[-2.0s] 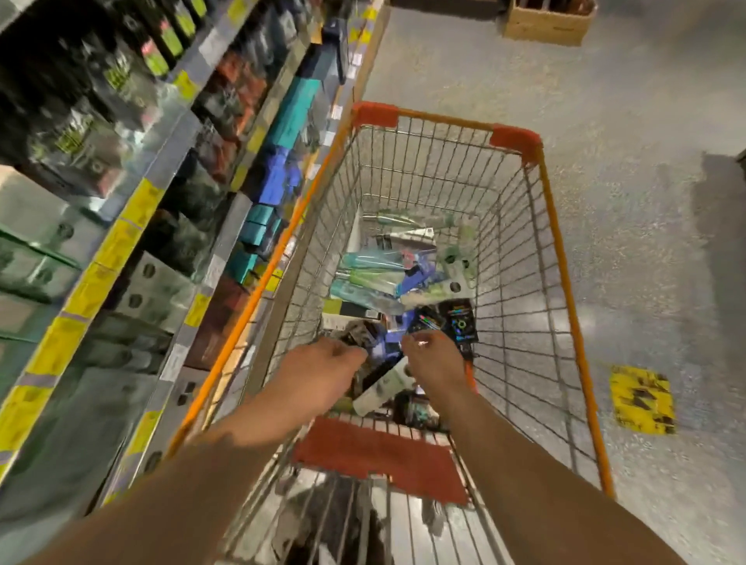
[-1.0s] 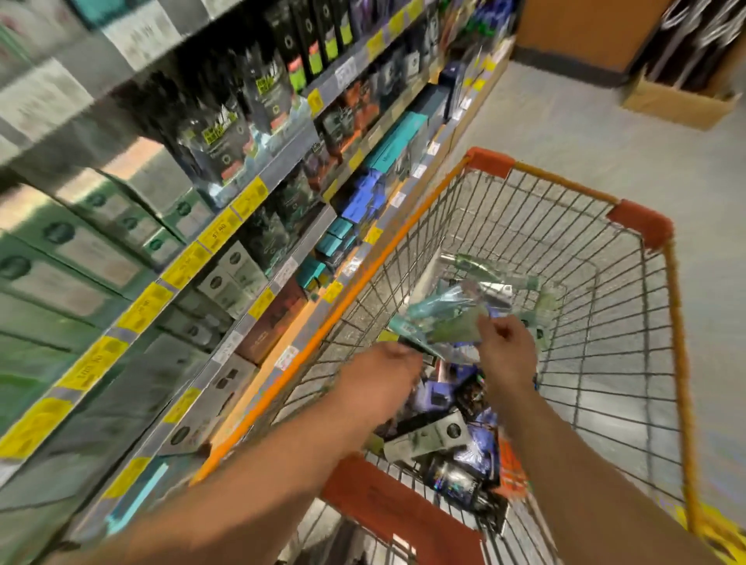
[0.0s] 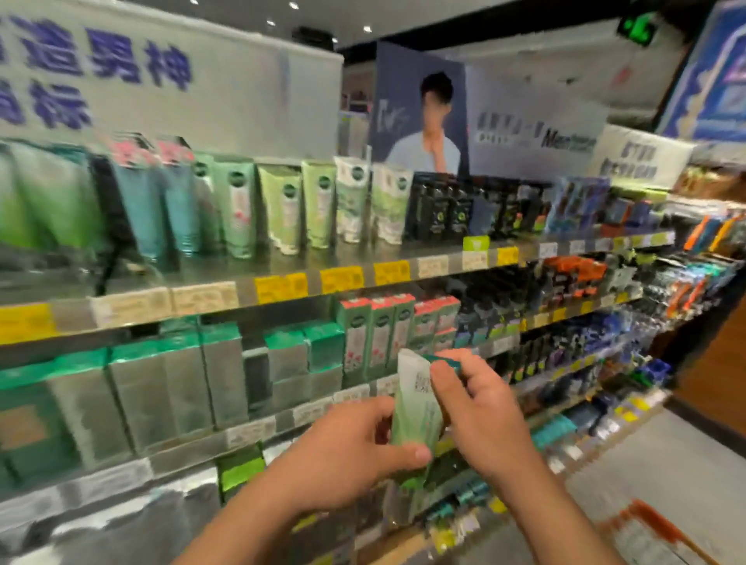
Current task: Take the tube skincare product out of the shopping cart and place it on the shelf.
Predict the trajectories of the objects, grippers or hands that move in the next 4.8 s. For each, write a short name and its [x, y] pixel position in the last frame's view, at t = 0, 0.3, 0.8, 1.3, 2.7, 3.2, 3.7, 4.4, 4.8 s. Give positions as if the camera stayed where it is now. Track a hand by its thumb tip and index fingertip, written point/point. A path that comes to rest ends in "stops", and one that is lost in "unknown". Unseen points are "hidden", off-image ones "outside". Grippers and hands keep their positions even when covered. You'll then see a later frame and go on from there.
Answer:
green and white tube: [416, 417] [236, 320] [74, 231] outside outside stops
left hand: [437, 452]/[434, 421] [253, 348]/[257, 328] [79, 258]/[78, 242] outside [32, 275]/[73, 219] [346, 412]/[370, 357] [595, 556]/[568, 503] outside outside
right hand: [429, 355]/[421, 368] [261, 340]/[253, 330] [55, 301]/[91, 279] outside/[1, 242] [136, 277]/[154, 274] [395, 428]/[396, 418] outside outside outside

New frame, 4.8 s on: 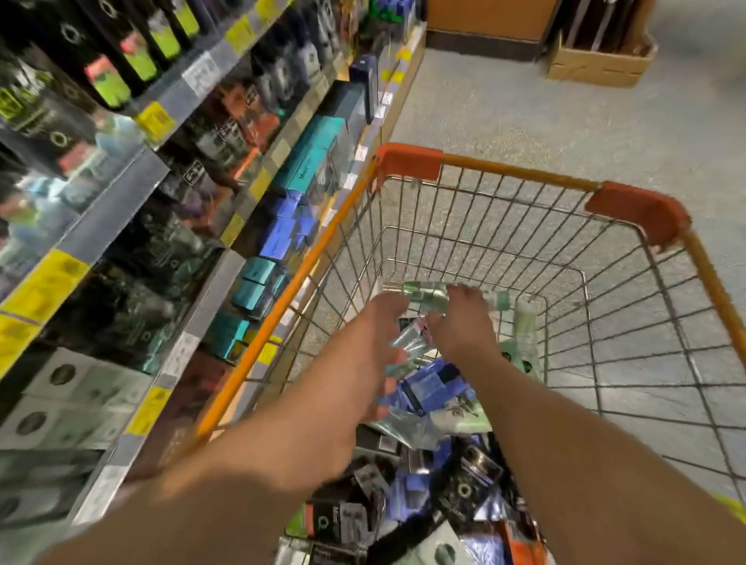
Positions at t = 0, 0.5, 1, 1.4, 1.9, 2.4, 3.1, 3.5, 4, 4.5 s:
green and white tube: [429, 296] [420, 298] [441, 319] [426, 345] hidden hidden hidden hidden hidden hidden
left hand: [398, 302]/[411, 331] [387, 340]/[400, 361] [384, 376]/[389, 366] [335, 389]/[357, 365] unknown
right hand: [432, 312]/[450, 289] [429, 317]/[446, 308] [461, 328]/[458, 346] [480, 312]/[473, 391] unknown

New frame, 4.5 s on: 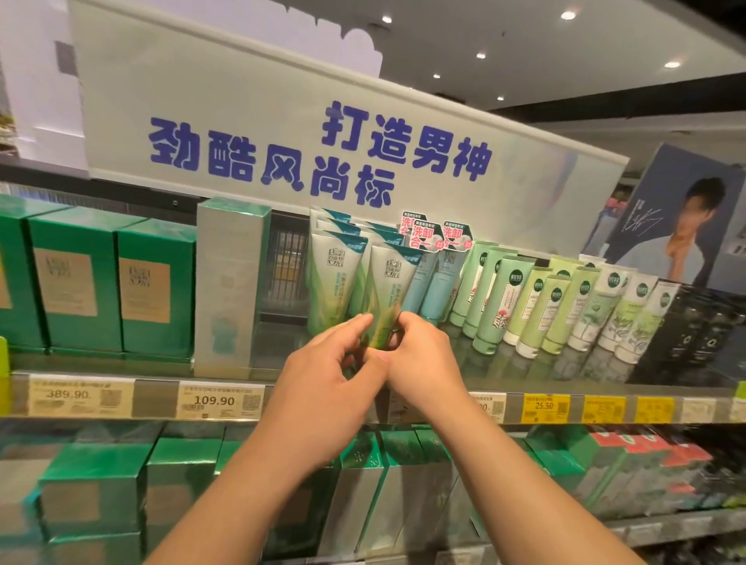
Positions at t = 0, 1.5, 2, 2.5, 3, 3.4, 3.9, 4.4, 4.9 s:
left hand: [380, 348]/[371, 301] [555, 531]/[543, 438] outside outside outside outside outside outside outside
right hand: [362, 352]/[378, 339] [553, 484]/[564, 470] outside outside outside outside outside outside outside

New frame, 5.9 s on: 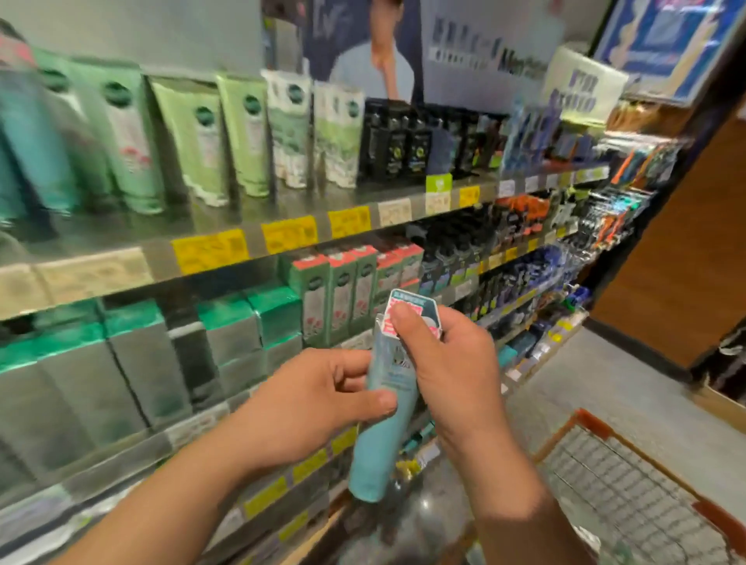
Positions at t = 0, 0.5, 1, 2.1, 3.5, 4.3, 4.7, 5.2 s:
blue tube with pink sticker: [389, 398] [164, 292] outside outside outside hidden hidden hidden
left hand: [392, 400]/[411, 378] [157, 293]/[171, 264] outside outside outside [314, 331]/[349, 302] [512, 424]/[500, 402] [598, 510]/[598, 515]
right hand: [394, 307]/[392, 335] [181, 271]/[174, 278] outside outside [17, 166]/[45, 166] [405, 330]/[396, 332] [559, 466]/[544, 462] outside

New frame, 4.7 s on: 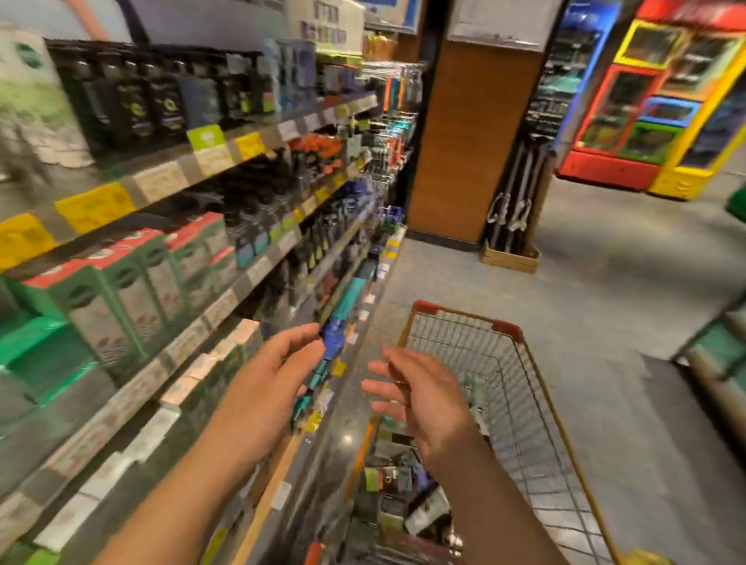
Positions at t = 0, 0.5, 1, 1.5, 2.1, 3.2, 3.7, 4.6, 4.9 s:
blue tube with pink sticker: hidden [411, 405] [411, 405] [411, 405] [408, 409] [439, 370] [341, 344] outside outside
left hand: [328, 337]/[322, 324] [428, 366]/[431, 369] [416, 389]/[431, 403] [419, 381]/[428, 395] [420, 399]/[423, 406] [414, 376]/[416, 361] [339, 376]/[340, 346] outside outside
right hand: [387, 350]/[378, 353] [471, 408]/[461, 410] [450, 426]/[444, 431] [429, 397]/[438, 401] [421, 402]/[424, 405] [454, 357]/[453, 360] [351, 301]/[350, 306] outside outside

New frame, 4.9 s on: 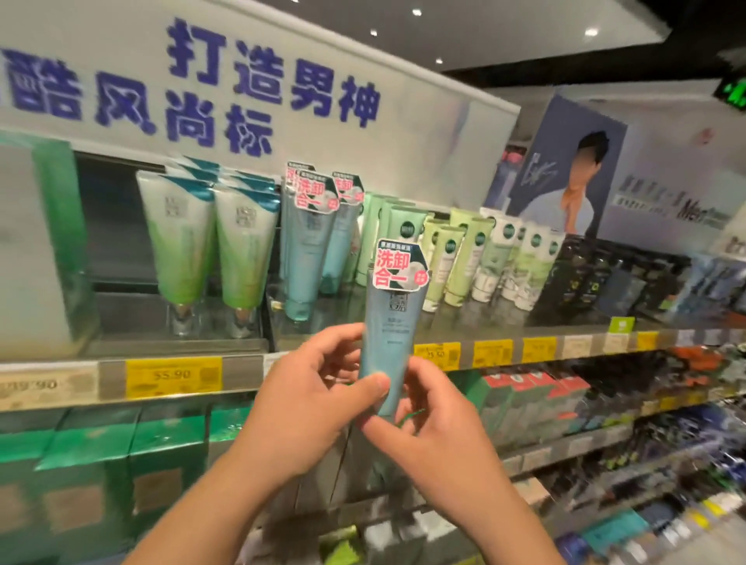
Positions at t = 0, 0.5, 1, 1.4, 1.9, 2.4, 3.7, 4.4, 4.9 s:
blue tube with pink sticker: [389, 330] [381, 260] [377, 239] [362, 243] [361, 245] [356, 244] hidden hidden hidden
left hand: [381, 388]/[377, 335] [343, 319]/[343, 286] [315, 291]/[329, 265] [307, 288]/[323, 265] [310, 298]/[326, 269] [308, 309]/[328, 274] outside outside outside
right hand: [360, 422]/[371, 368] [345, 327]/[363, 306] [341, 293]/[369, 266] [330, 296]/[359, 273] [329, 296]/[358, 273] [337, 287]/[373, 259] outside outside outside

